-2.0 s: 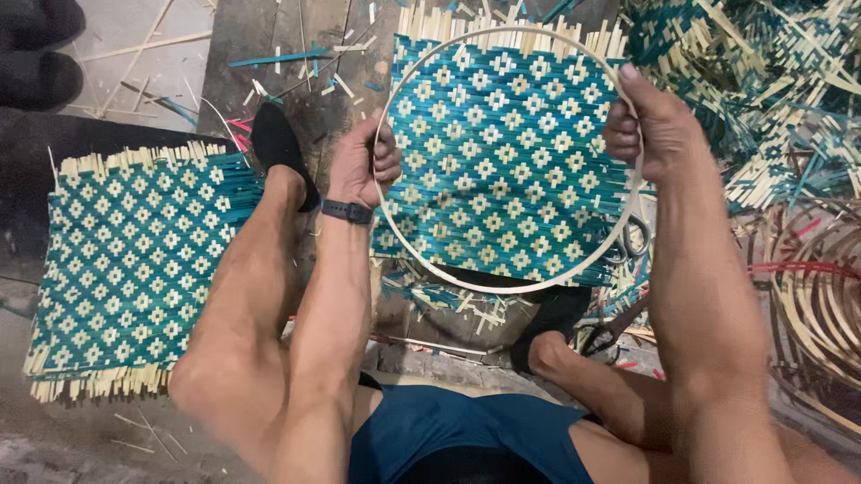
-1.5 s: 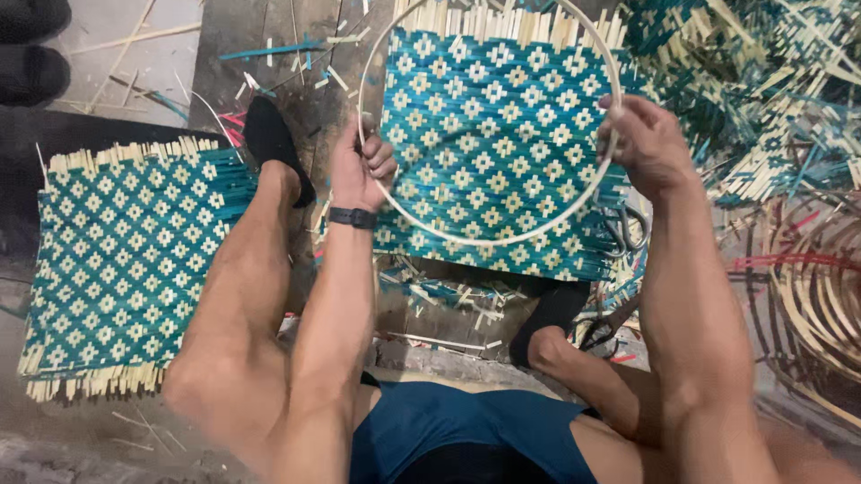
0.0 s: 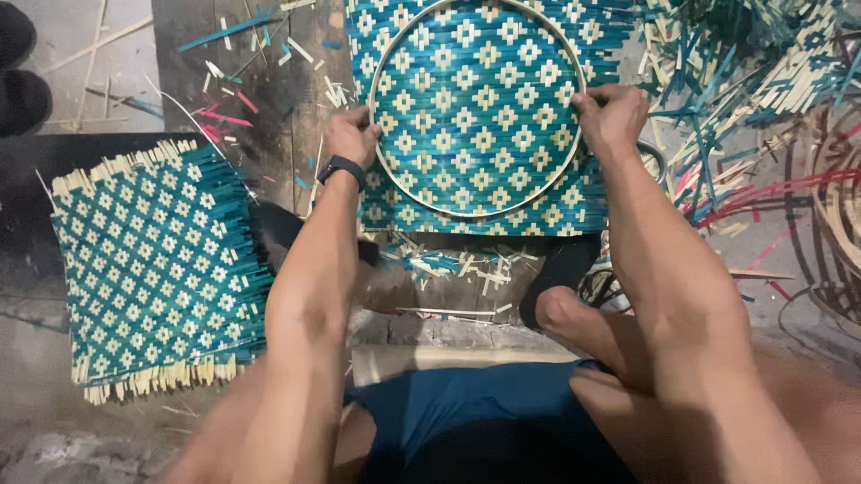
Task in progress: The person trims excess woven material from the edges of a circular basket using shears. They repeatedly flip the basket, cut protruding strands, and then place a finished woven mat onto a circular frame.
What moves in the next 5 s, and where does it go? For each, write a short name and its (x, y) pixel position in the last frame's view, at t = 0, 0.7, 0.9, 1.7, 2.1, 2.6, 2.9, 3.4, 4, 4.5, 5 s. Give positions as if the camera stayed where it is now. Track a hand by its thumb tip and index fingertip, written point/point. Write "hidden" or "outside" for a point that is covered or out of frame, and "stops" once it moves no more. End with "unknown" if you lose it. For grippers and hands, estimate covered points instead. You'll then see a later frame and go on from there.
thin bamboo hoop: (476, 108) (481, 115) (482, 114) (482, 117) (473, 126) (472, 130) (482, 134) (486, 144) (479, 147) (490, 135) (493, 142)
teal and cream woven mat: (478, 105) (478, 105) (478, 105) (482, 106) (478, 108) (478, 106) (486, 115) (491, 127) (483, 129) (480, 120) (477, 134)
right hand: (578, 97)/(587, 93) (581, 104)/(588, 102) (582, 108)/(585, 107) (447, 227)/(446, 177) (446, 225)/(443, 186) (455, 184)/(456, 160) (522, 37)/(517, 36) (548, 46)/(533, 38) outside (418, 52)/(450, 46) (400, 73)/(423, 64)

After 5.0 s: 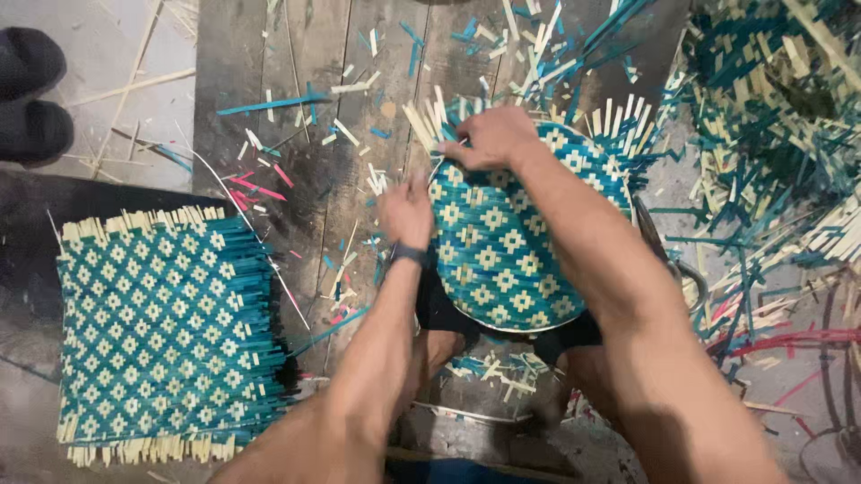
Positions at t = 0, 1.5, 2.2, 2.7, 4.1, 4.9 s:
thin bamboo hoop: (530, 226) (518, 186) (531, 243) (566, 238) (542, 238) (543, 226)
teal and cream woven mat: (518, 229) (518, 186) (541, 223) (566, 238) (541, 242) (542, 229)
round wooden mold: hidden hidden (526, 290) (566, 238) (542, 238) (543, 226)
gray-handled metal shears: (673, 266) (673, 266) hidden hidden (657, 293) (692, 294)
left hand: (428, 173)/(420, 184) (416, 189)/(402, 180) (375, 183)/(396, 170) (479, 248)/(477, 227) (602, 222)/(540, 177) (581, 280)/(581, 212)
right hand: (442, 149)/(466, 135) (689, 259)/(703, 235) (774, 253)/(738, 222) (679, 248)/(710, 215) (666, 305)/(673, 299) (676, 305)/(688, 304)

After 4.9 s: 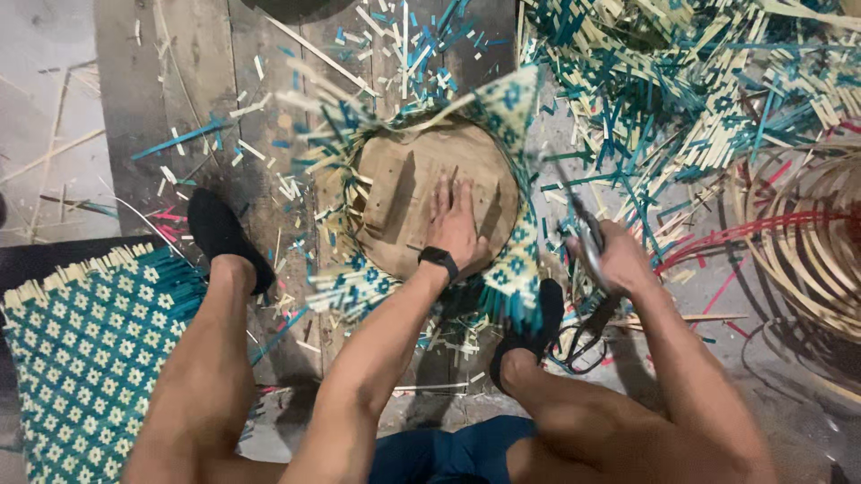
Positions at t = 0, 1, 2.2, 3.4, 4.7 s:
thin bamboo hoop: (436, 199) (439, 205) (432, 215) (440, 229) (442, 229)
teal and cream woven mat: (436, 202) (439, 209) (431, 220) stops
round wooden mold: (436, 199) (440, 205) (433, 214) (438, 228) (442, 227)
gray-handled metal shears: (584, 229) (539, 187) (547, 190) (528, 190) (511, 176)
left hand: (483, 239)/(463, 179) (467, 261)/(468, 203) (440, 280)/(468, 233) (484, 183)/(404, 196) (498, 250)/(444, 196)
right hand: (568, 239)/(586, 239) (538, 195)/(559, 182) (557, 207)/(572, 188) (527, 202)/(548, 182) (530, 193)/(546, 174)

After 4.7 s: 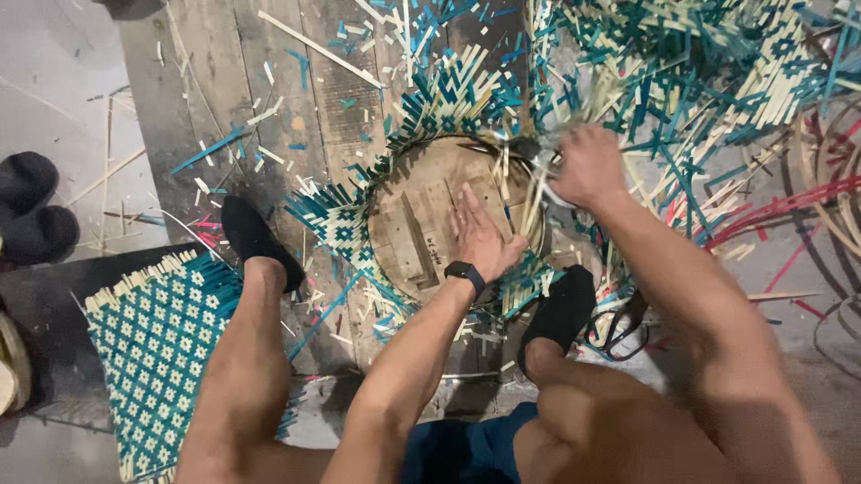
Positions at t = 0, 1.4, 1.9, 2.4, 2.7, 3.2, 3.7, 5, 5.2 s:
teal and cream woven mat: (451, 218) (450, 216) (445, 216) (440, 214) (440, 212) (452, 216) (452, 216) (464, 210) (467, 211)
gray-handled metal shears: (538, 156) (541, 173) (527, 162) (524, 160) (544, 152) (523, 153) (747, 55) (568, 171) (567, 168)
long cream bamboo strip: hidden hidden hidden hidden hidden (548, 317) (857, 136) (750, 92) (750, 92)
left hand: (523, 239)/(462, 186) (503, 266)/(481, 200) (485, 272)/(478, 212) (467, 269)/(479, 220) (509, 298)/(499, 248) (488, 338)/(484, 326) (622, 50)/(586, 36) (487, 161)/(412, 167) (498, 165)/(420, 166)
right hand: (559, 173)/(577, 150) (550, 176)/(561, 168) (543, 167)/(548, 155) (537, 158)/(549, 151) (551, 164)/(570, 145) (544, 158)/(551, 142) (699, 63)/(701, 85) (572, 169)/(587, 155) (568, 172)/(586, 163)

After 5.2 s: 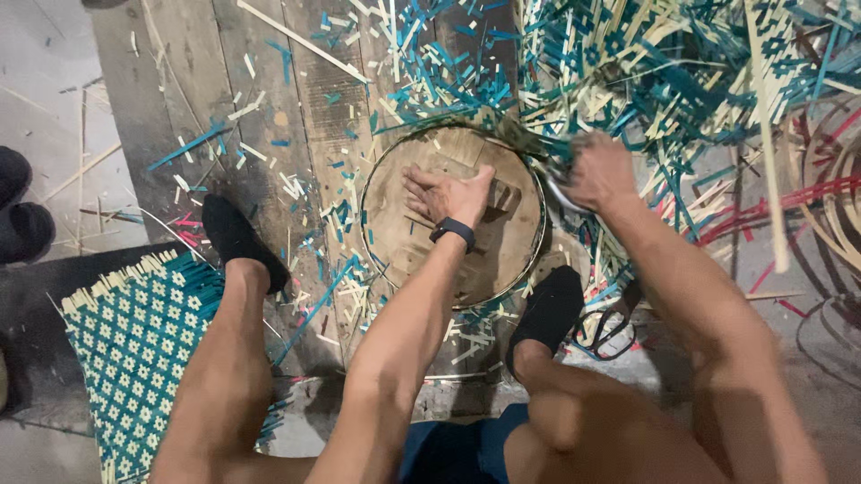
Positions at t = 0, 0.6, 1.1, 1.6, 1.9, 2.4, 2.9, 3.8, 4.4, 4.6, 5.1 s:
thin bamboo hoop: (453, 215) (449, 201) (449, 202) (445, 203) (449, 205) (449, 205) (449, 205) (458, 210) (447, 202) (446, 204) (457, 177)
round wooden mold: (453, 215) (449, 200) (449, 202) (445, 203) (449, 205) (449, 205) (449, 205) (460, 210) (447, 202) (446, 204) (457, 177)
gray-handled metal shears: (554, 168) (526, 133) (525, 135) (520, 130) (566, 154) (639, 192) (734, 36) (620, 183) stops
frayed teal woven offcut: hidden (564, 150) (586, 184) (594, 165) (628, 92) (688, 107) (754, 12) hidden hidden hidden hidden
left hand: (485, 166)/(406, 167) (510, 170)/(430, 140) (516, 195)/(451, 142) (512, 210)/(456, 153) (513, 213)/(462, 152) (513, 214)/(464, 150) (513, 217)/(466, 151) (491, 133)/(484, 119) (387, 150)/(377, 150) (379, 155)/(371, 152) (416, 263)/(409, 264)
right hand: (556, 171)/(573, 163) (548, 143)/(562, 134) (567, 130)/(559, 112) (546, 145)/(554, 115) (611, 101)/(633, 84) (629, 211)/(649, 212) (705, 42)/(764, 49) (537, 206)/(545, 202) (524, 231)/(535, 223) (524, 232)/(532, 226) (534, 223)/(539, 228)

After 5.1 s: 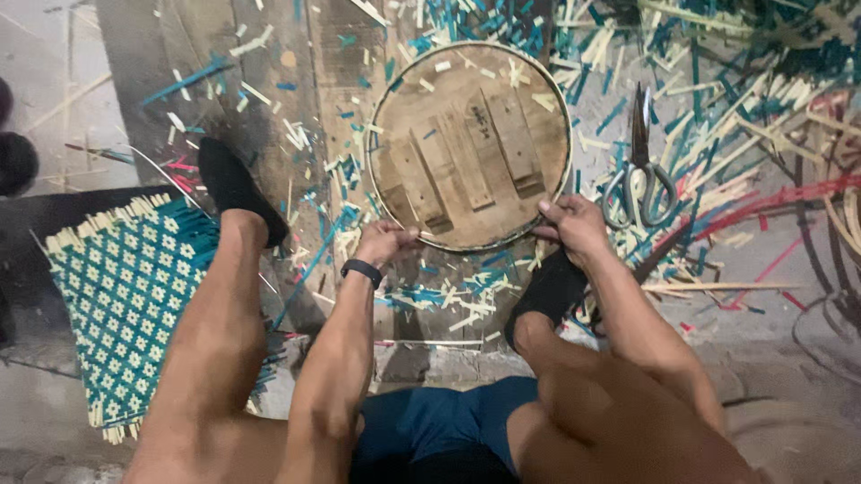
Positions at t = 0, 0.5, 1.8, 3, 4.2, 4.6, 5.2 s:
thin bamboo hoop: (468, 145) (471, 147) (391, 111) hidden hidden hidden hidden
round wooden mold: (468, 145) (472, 147) (567, 196) (538, 101) (509, 94) (509, 94) hidden
teal and cream woven mat: (132, 312) (132, 312) (132, 312) (132, 312) (156, 307) (117, 312) (409, 138)
left hand: (414, 231)/(406, 232) (414, 222)/(400, 225) (378, 191)/(387, 188) (258, 260)/(241, 258) (266, 281)/(260, 259) (130, 271)/(117, 265) (314, 170)/(305, 163)
right hand: (543, 202)/(546, 208) (554, 196)/(568, 188) (639, 215)/(613, 190) (593, 160)/(567, 157) (542, 227)/(538, 245) (550, 229)/(544, 248) (661, 140)/(643, 140)

